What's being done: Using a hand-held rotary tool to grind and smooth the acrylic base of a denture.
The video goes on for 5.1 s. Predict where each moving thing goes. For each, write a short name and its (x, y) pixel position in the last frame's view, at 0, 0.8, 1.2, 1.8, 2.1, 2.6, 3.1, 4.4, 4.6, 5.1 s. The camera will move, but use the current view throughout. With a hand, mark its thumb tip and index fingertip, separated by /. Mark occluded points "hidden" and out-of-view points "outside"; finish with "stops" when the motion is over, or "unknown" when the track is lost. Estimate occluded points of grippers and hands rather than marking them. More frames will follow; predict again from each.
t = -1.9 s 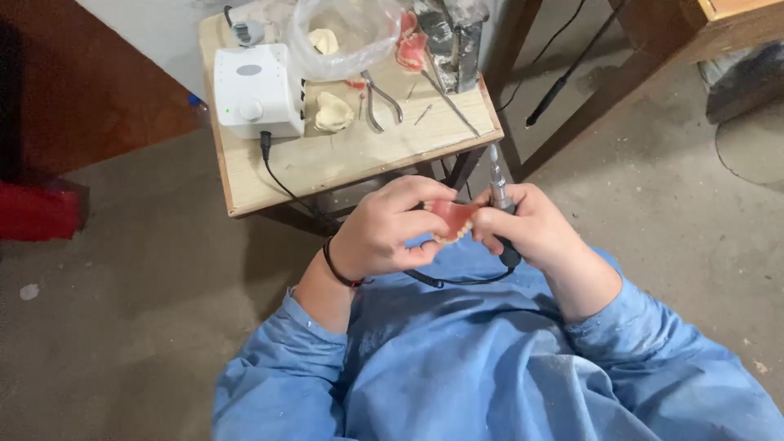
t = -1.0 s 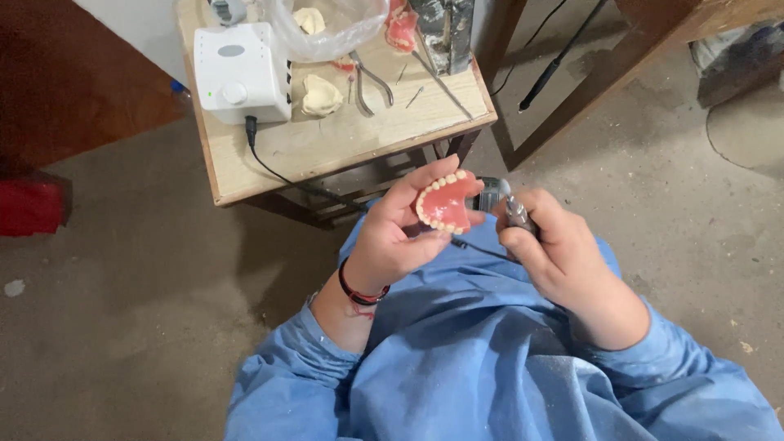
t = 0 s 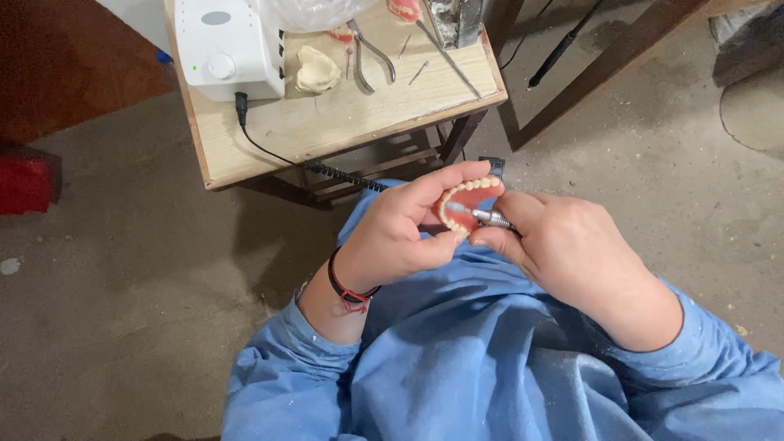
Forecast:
left hand: (463, 236)/(487, 170) (462, 238)/(486, 175) (462, 238)/(487, 173) (457, 235)/(484, 170) (457, 234)/(481, 169) (458, 232)/(482, 168) (464, 230)/(481, 165) (462, 233)/(492, 171) (459, 234)/(494, 173) (461, 232)/(495, 184)
right hand: (478, 234)/(506, 220) (473, 236)/(502, 223) (476, 240)/(507, 225) (480, 234)/(514, 219) (477, 233)/(514, 216) (471, 235)/(505, 217) (474, 228)/(501, 211) (478, 236)/(514, 220) (474, 242)/(517, 222) (468, 244)/(545, 229)

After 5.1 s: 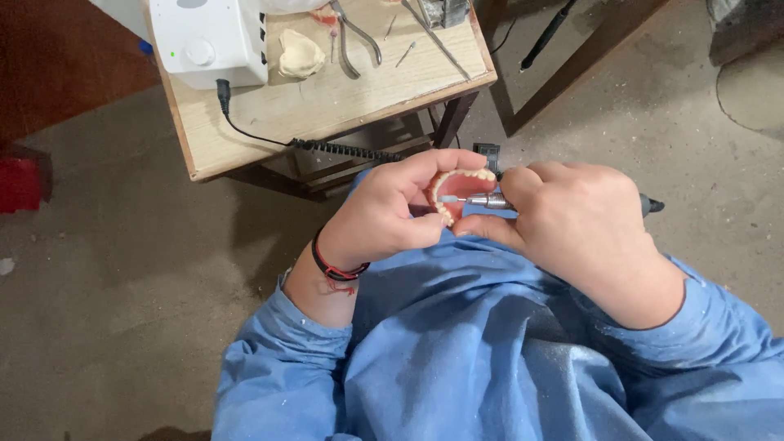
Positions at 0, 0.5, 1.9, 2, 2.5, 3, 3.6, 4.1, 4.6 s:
pink acrylic denture with white teeth: (458, 192) (453, 199) (452, 201) (452, 201) (455, 194) (458, 188) (459, 187) (460, 184) (472, 172)
left hand: (448, 216)/(482, 165) (434, 217)/(487, 173) (449, 221)/(479, 180) (443, 222)/(479, 178) (443, 218)/(479, 171) (448, 208)/(481, 164) (456, 203)/(481, 162) (454, 204)/(480, 160) (465, 202)/(480, 156)
right hand: (457, 229)/(535, 212) (465, 222)/(537, 202) (465, 219)/(544, 214) (460, 221)/(541, 212) (464, 211)/(535, 209) (477, 202)/(542, 206) (476, 209)/(533, 200) (475, 207)/(538, 202) (476, 210)/(492, 184)

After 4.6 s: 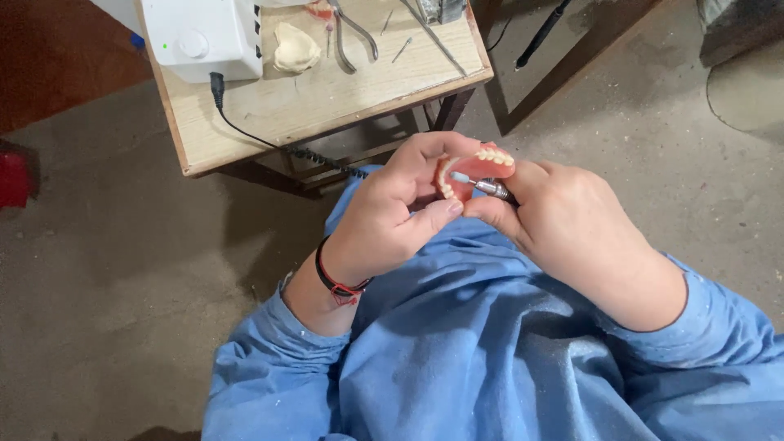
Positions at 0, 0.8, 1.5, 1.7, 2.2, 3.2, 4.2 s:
pink acrylic denture with white teeth: (469, 169) (468, 166) (470, 164) (471, 165) (470, 164) (465, 191) (465, 174)
left hand: (462, 200)/(478, 153) (465, 195)/(473, 144) (464, 192)/(476, 140) (465, 192)/(479, 141) (467, 192)/(477, 142) (448, 213)/(495, 165) (466, 204)/(473, 152)
right hand: (472, 208)/(488, 181) (470, 204)/(497, 178) (468, 201)/(490, 176) (467, 204)/(496, 183) (472, 204)/(523, 193) (461, 211)/(557, 208) (488, 203)/(523, 202)

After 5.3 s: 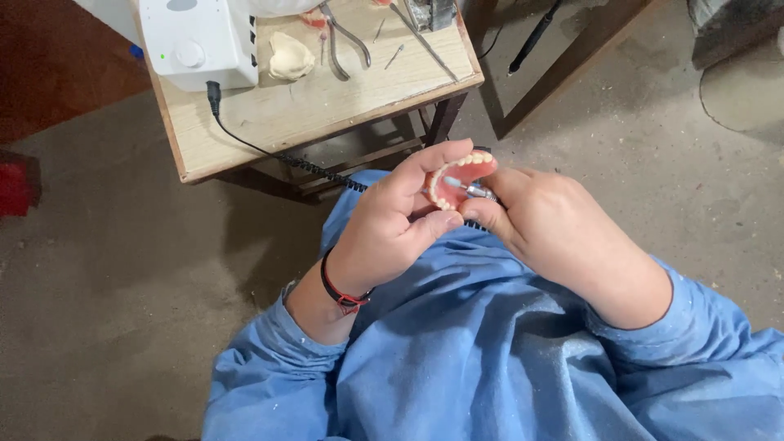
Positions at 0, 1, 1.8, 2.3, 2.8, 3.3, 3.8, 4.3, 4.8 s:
grey and silver rotary handpiece: (484, 192) (482, 193) (487, 195) (486, 192) (491, 186) (489, 189) (489, 187) (494, 182) (499, 180)
right hand: (467, 209)/(488, 202) (468, 204)/(493, 201) (467, 211)/(501, 200) (469, 205)/(514, 204) (467, 203)/(518, 200) (464, 201)/(507, 197) (463, 200)/(516, 202) (462, 200)/(523, 200) (463, 200)/(528, 200)

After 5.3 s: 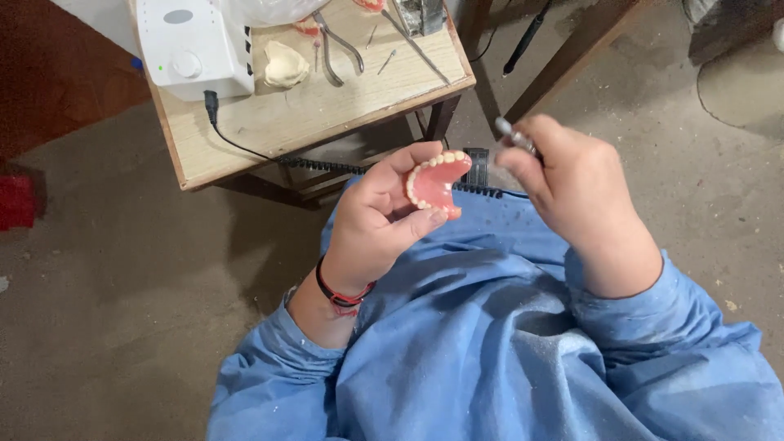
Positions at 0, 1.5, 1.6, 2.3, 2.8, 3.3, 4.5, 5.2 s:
pink acrylic denture with white teeth: (436, 183) (458, 219) (458, 219) (462, 223) (455, 218) (454, 216) (445, 201) (448, 203)
grey and silver rotary handpiece: (522, 142) (510, 205) (511, 202) (516, 207) (517, 191) (510, 190) (484, 189) (493, 193)
left hand: (448, 209)/(440, 153) (456, 248)/(466, 185) (457, 249)/(467, 186) (459, 254)/(469, 191) (461, 248)/(465, 187) (462, 250)/(461, 182) (463, 231)/(448, 180) (463, 239)/(448, 182)
right hand: (499, 153)/(519, 142) (488, 232)/(505, 199) (488, 232)/(508, 195) (494, 237)/(506, 199) (476, 226)/(538, 186) (470, 221)/(538, 188) (461, 251)/(510, 190) (465, 249)/(512, 192)

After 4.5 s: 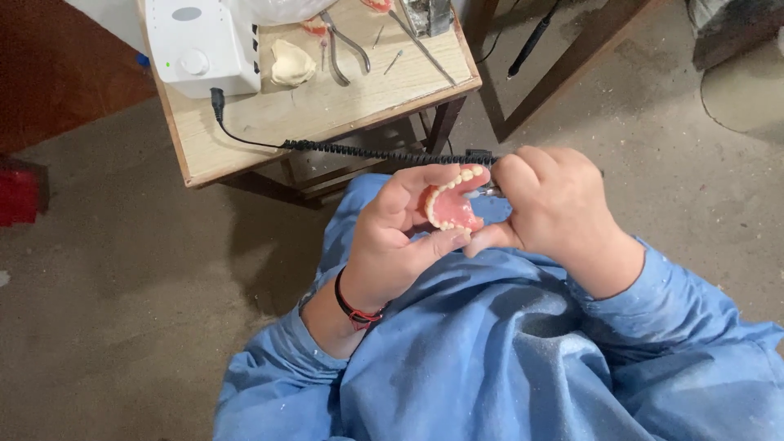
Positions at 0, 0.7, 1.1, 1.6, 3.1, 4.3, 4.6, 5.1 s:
grey and silver rotary handpiece: (491, 190) (500, 194) (502, 205) (501, 203) (491, 187) (482, 204) (482, 200) (488, 190)
left hand: (471, 231)/(457, 180) (471, 240)/(457, 183) (470, 237)/(453, 173) (469, 240)/(450, 176) (473, 229)/(452, 165) (464, 222)/(456, 172) (467, 222)/(459, 168) (467, 220)/(459, 163)
right hand: (467, 252)/(517, 191) (471, 250)/(519, 194) (472, 250)/(500, 197) (486, 256)/(495, 204) (462, 232)/(512, 180) (456, 221)/(499, 197) (453, 224)/(500, 194) (458, 231)/(519, 188)

